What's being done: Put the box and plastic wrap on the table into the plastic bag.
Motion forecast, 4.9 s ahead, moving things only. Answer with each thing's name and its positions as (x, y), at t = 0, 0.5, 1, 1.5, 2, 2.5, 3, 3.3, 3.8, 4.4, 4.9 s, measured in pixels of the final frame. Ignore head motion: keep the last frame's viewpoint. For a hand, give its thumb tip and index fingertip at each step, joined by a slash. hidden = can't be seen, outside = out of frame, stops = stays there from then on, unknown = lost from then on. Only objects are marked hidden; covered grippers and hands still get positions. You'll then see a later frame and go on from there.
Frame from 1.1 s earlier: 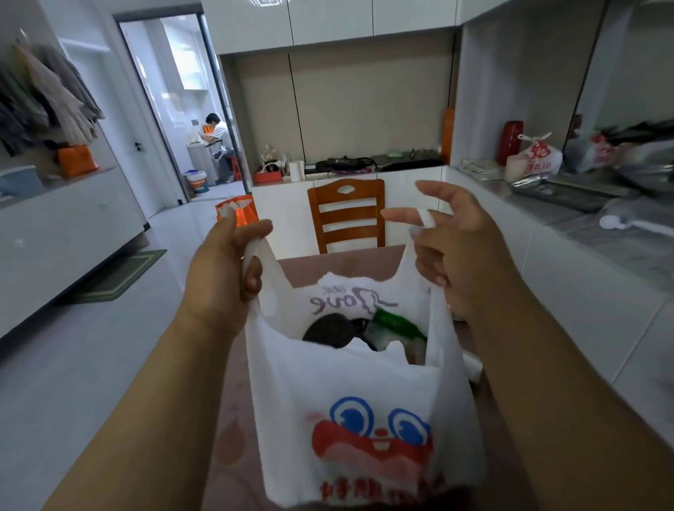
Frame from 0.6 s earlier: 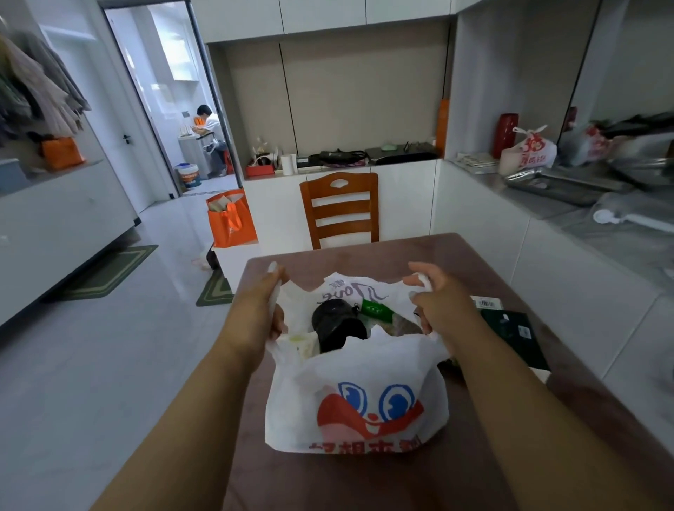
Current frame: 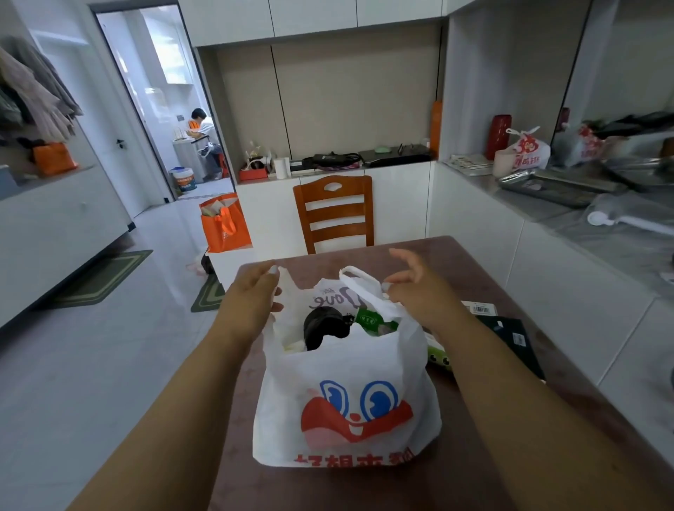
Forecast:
white plastic bag with cartoon face: (345, 388) (345, 389) (343, 389) (338, 391) (344, 393) (335, 330) (344, 360) (336, 345) stops
dark green box: (513, 342) (513, 342) (493, 340) (314, 289) (296, 359) stops
long white and pale green box: (477, 310) (477, 310) (477, 310) (477, 310) (477, 310) (477, 310) (477, 310) (477, 310) (477, 310) (444, 282) (475, 293)
green and white plastic wrap roll: (438, 356) (438, 356) (438, 356) (438, 356) (438, 356) (438, 356) (438, 356) (438, 356) (468, 337) (445, 328) (456, 327)
left hand: (272, 260)/(280, 262) (315, 276)/(303, 266) (290, 252)/(299, 260) (210, 251)/(263, 257) (257, 259)/(268, 261) (232, 205)/(241, 183) (275, 266)/(284, 271) (297, 231)/(301, 239) (441, 292)/(465, 304) (456, 315)/(460, 322) (467, 317)/(472, 320)
right hand: (385, 287)/(389, 248) (435, 300)/(448, 295) (480, 336)/(510, 329) (310, 294)/(326, 267) (374, 264)/(372, 259) (432, 165)/(428, 145) (393, 265)/(398, 242) (408, 251)/(412, 246) (450, 340)/(447, 340) (465, 306)/(468, 298) (485, 333)/(487, 323)

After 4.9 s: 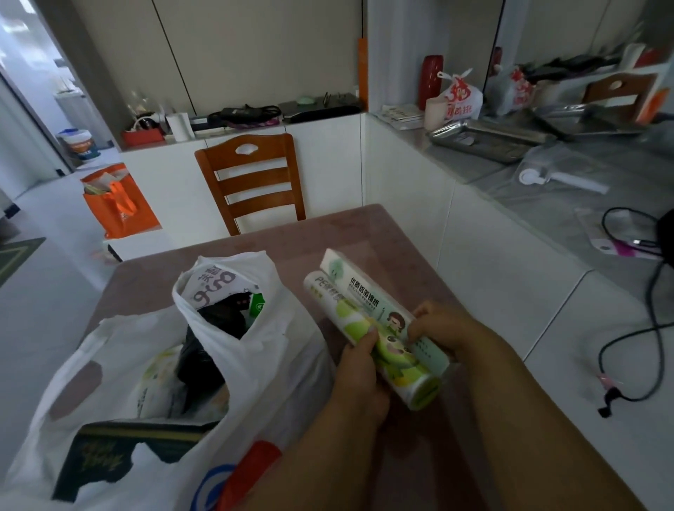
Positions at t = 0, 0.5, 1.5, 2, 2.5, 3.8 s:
white plastic bag with cartoon face: (179, 406) (179, 406) (169, 456) (189, 429) (202, 409) (248, 395)
long white and pale green box: (381, 309) hidden (19, 149) (132, 310) (193, 332) (193, 332)
green and white plastic wrap roll: (371, 337) (414, 347) (128, 219) (177, 336) (205, 354) (205, 354)
left hand: (382, 327)/(391, 324) (446, 393)/(401, 335) outside outside outside/(9, 242) (84, 249)/(88, 270)
right hand: (404, 344)/(408, 327) (407, 339)/(413, 325) (55, 284)/(156, 197) (212, 367)/(201, 279) (283, 286)/(296, 280) (282, 216)/(299, 231)

